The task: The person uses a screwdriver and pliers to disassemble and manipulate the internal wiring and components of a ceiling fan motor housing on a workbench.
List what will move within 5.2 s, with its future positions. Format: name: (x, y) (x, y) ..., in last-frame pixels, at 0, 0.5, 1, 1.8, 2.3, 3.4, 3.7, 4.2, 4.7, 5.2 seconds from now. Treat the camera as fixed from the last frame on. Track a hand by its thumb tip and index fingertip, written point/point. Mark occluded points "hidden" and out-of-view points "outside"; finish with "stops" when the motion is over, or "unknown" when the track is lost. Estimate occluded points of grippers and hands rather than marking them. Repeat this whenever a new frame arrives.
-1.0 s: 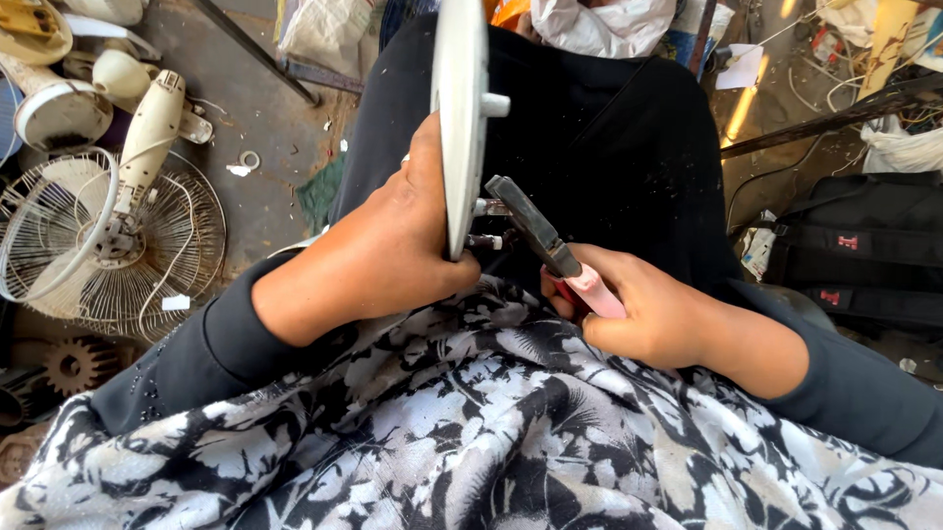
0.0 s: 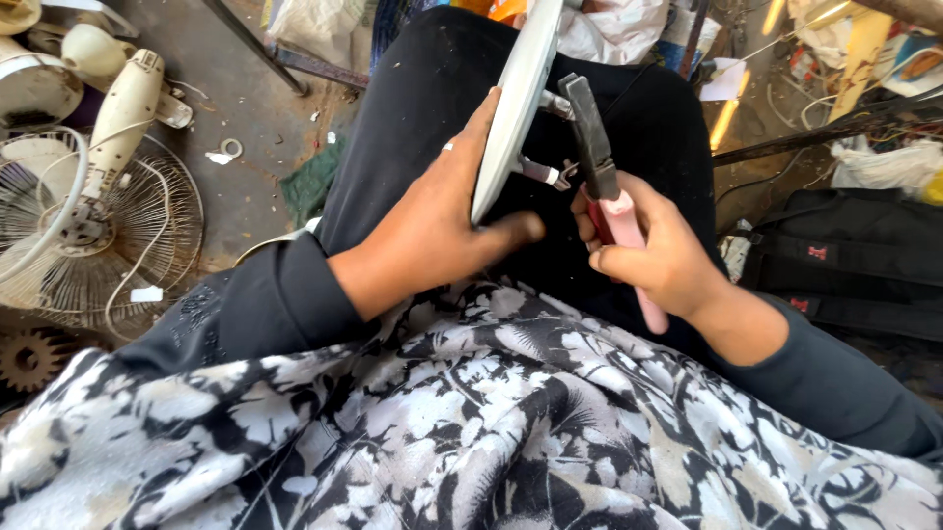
round silver metal plate with terminals: (516, 103) (528, 164) (521, 202) (527, 194) (524, 204) (516, 248) (528, 263) (527, 273) (544, 277) (550, 275)
pliers with red and pink handles: (607, 191) (630, 181) (616, 196) (635, 206) (617, 216) (657, 224) (656, 231) (663, 259) (708, 260) (710, 271)
left hand: (522, 235)/(498, 84) (494, 268)/(542, 197) (484, 278)/(516, 233) (485, 203)/(495, 178) (493, 206)/(500, 147) (495, 240)/(544, 198) (514, 253)/(556, 228) (527, 257)/(544, 209) (547, 262)/(555, 221) (556, 256)/(567, 218)
right hand: (598, 260)/(579, 208) (619, 206)/(633, 158) (610, 218)/(626, 167) (609, 226)/(650, 178) (595, 229)/(625, 179) (660, 228)/(671, 181) (650, 241)/(661, 194) (654, 281)/(682, 239) (706, 288)/(731, 225) (686, 301)/(731, 243)

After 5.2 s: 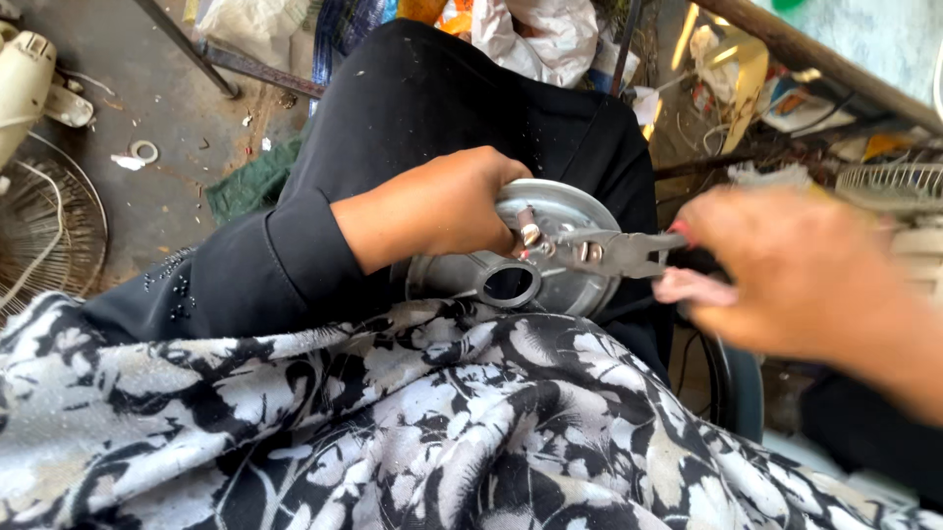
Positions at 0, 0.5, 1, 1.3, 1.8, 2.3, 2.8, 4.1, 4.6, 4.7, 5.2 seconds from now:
round silver metal plate with terminals: (514, 268) (484, 235) (436, 220) (435, 223) (444, 206) (456, 209) (442, 209) outside outside outside outside
pliers with red and pink handles: (666, 259) (631, 281) (652, 217) (585, 218) (636, 188) (543, 234) (614, 196) (571, 195) (569, 194) (564, 199) (585, 228)
left hand: (519, 249)/(529, 210) (470, 225)/(466, 188) (421, 190)/(405, 130) (422, 188)/(390, 100) (489, 204)/(520, 134) (480, 204)/(501, 141) (409, 162)/(376, 111) outside outside outside outside
right hand: (644, 289)/(684, 232) (636, 343)/(613, 306) (641, 272)/(597, 227) (575, 248)/(550, 213) (626, 218)/(610, 199) (563, 266)/(543, 235) (627, 241)/(608, 216) (590, 214)/(583, 181) (589, 218)/(586, 181) (591, 223)/(588, 185) (723, 194)/(816, 125)

